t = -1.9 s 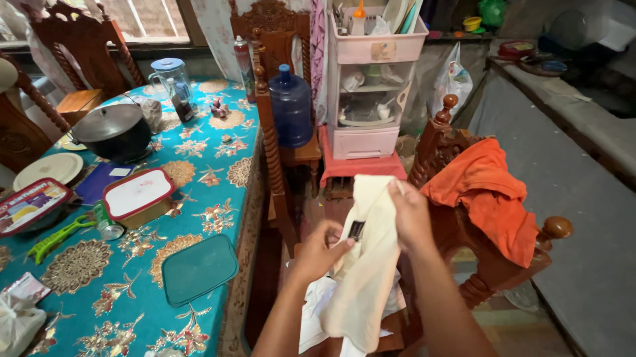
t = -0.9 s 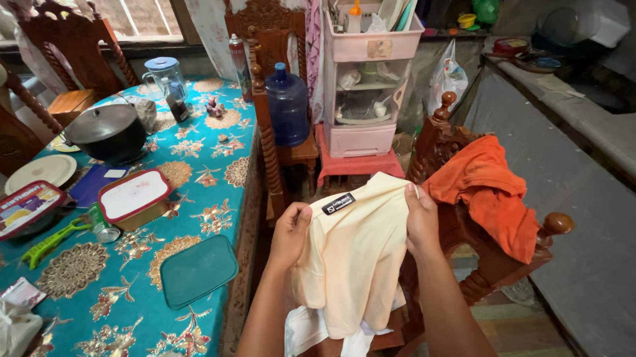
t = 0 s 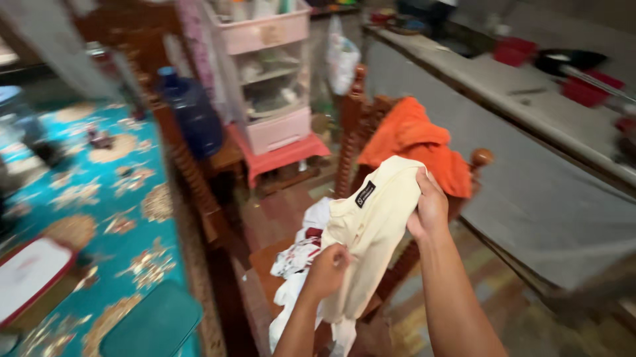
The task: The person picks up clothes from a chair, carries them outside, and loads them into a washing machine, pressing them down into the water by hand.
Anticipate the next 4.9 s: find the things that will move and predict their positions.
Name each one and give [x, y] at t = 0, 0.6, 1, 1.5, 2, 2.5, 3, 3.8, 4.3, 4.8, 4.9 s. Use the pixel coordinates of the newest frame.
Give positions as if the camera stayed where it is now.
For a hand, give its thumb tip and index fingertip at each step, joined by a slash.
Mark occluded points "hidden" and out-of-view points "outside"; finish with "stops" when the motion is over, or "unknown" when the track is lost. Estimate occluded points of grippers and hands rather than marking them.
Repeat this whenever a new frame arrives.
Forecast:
cream long-sleeved shirt: [366, 238] [460, 270] [600, 350] outside outside outside outside hidden hidden hidden hidden
left hand: [350, 257]/[347, 257] [441, 232]/[443, 240] [608, 283]/[612, 290] outside outside outside unknown
right hand: [422, 169]/[404, 161] [542, 249]/[526, 242] outside outside outside unknown

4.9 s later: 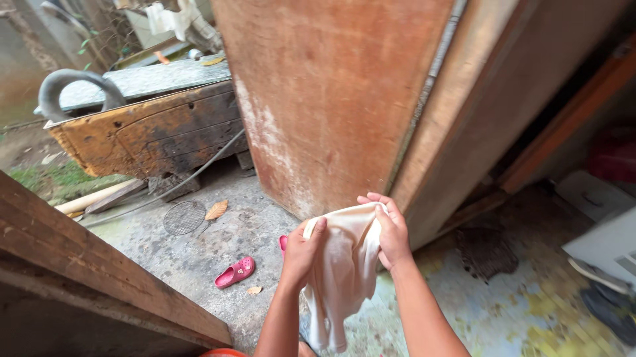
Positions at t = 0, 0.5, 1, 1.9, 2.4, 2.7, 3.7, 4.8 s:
cream long-sleeved shirt: [340, 266] [273, 166] [228, 127] [202, 142] [186, 133] [202, 146] [199, 154] [221, 124]
left hand: [322, 221]/[329, 226] [246, 164]/[271, 170] [220, 124]/[222, 109] [156, 120]/[161, 123] [163, 124]/[173, 118] [184, 125]/[177, 133] [167, 117]/[173, 123] [188, 128]/[193, 134]
right hand: [378, 206]/[368, 198] [289, 124]/[285, 126] [245, 99]/[234, 98] [217, 120]/[214, 122] [195, 107]/[188, 126] [195, 108]/[193, 115] [216, 128]/[228, 139] [231, 64]/[222, 65]

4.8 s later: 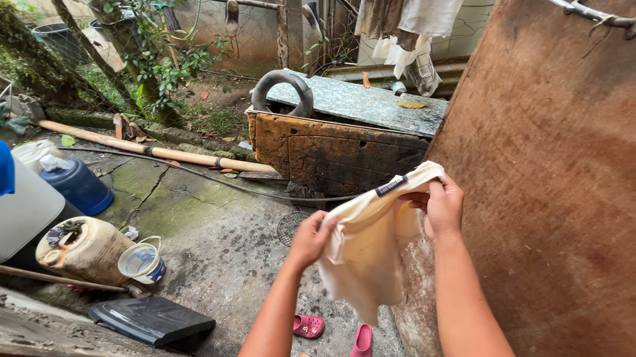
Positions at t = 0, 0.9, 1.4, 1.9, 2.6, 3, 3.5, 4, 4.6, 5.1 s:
cream long-sleeved shirt: [373, 238] [351, 256] [357, 278] [325, 266] [339, 255] [323, 271] [330, 214] [295, 185] [284, 139] [288, 134]
left hand: [336, 219]/[337, 225] [351, 239]/[338, 194] [362, 220]/[362, 217] [302, 199]/[314, 205] [305, 204]/[316, 205] [320, 202]/[325, 202] [317, 242]/[294, 208] [273, 195]/[282, 188] [272, 115]/[276, 112] [252, 114]/[257, 118]
right hand: [431, 177]/[419, 173] [385, 195]/[383, 189] [373, 210]/[361, 211] [368, 233]/[365, 238] [378, 207]/[374, 211] [332, 260]/[330, 240] [355, 174]/[335, 172] [327, 141]/[312, 133] [298, 129]/[293, 127] [319, 95]/[311, 95]

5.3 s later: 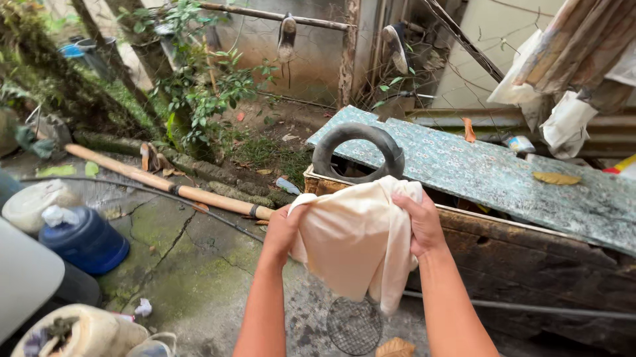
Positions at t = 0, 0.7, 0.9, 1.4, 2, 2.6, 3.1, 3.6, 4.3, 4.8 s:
cream long-sleeved shirt: [353, 238] [346, 243] [362, 231] [367, 257] [359, 260] [381, 247] [358, 257] [320, 240] [312, 244] [287, 229]
left hand: [306, 205]/[314, 209] [361, 221]/[347, 195] [363, 229]/[349, 215] [364, 213]/[372, 223] [359, 210]/[360, 226] [381, 230]/[373, 223] [318, 175]/[325, 189] [256, 159]/[266, 171] [298, 224]/[296, 194] [276, 181]/[282, 189]
right hand: [395, 199]/[393, 187] [376, 202]/[372, 178] [384, 203]/[382, 177] [407, 206]/[399, 200] [382, 219]/[379, 223] [418, 202]/[385, 197] [382, 225]/[378, 222] [360, 234]/[361, 238] [337, 183]/[333, 178] [318, 189]/[319, 175]

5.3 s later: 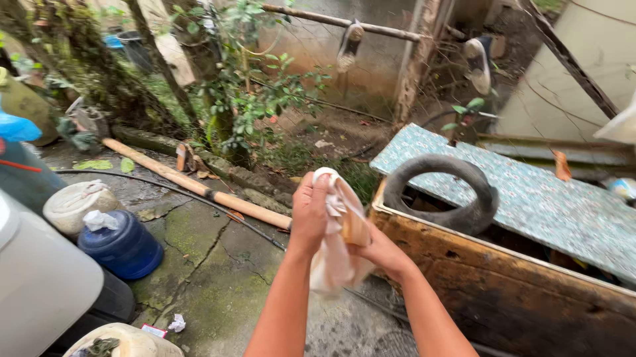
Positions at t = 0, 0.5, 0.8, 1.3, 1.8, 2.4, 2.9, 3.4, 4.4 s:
cream long-sleeved shirt: [336, 233] [363, 236] [369, 242] [352, 220] [313, 213] [273, 189] [195, 166] [66, 188] outside
left hand: [323, 177]/[330, 189] [342, 197]/[331, 195] [347, 216]/[348, 204] [324, 174]/[334, 183] [277, 177]/[290, 170] [246, 185]/[249, 174] [156, 153]/[150, 139] [29, 218]/outside outside
right hand: [345, 252]/[355, 212] [414, 183]/[397, 178] [434, 184]/[424, 180] [406, 201]/[410, 190] [366, 192]/[354, 189] [301, 156]/[288, 153] [206, 172]/[202, 177] [79, 157]/[67, 156] outside

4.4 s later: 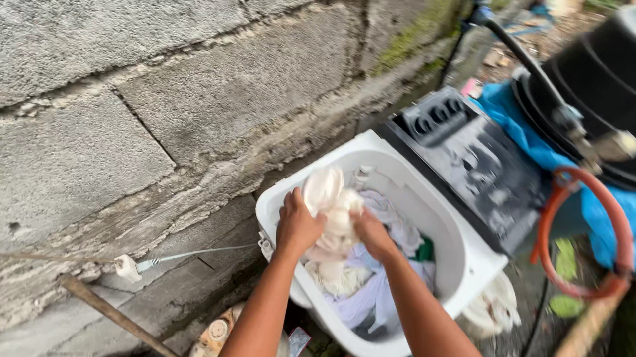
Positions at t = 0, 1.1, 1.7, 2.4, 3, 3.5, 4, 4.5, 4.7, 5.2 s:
cream long-sleeved shirt: [331, 216] [301, 166] [299, 165] [299, 171] [293, 157] [320, 191] [320, 191] hidden hidden hidden
left hand: [322, 216]/[296, 191] [309, 195]/[299, 166] [290, 198]/[296, 172] [301, 189]/[296, 172] [310, 186]/[292, 179] [292, 214]/[273, 210] outside outside outside unknown
right hand: [350, 214]/[343, 208] [306, 187]/[304, 163] [297, 164]/[297, 141] [318, 180]/[312, 166] [318, 179]/[317, 162] [308, 188]/[306, 179] outside/[168, 349] outside outside outside

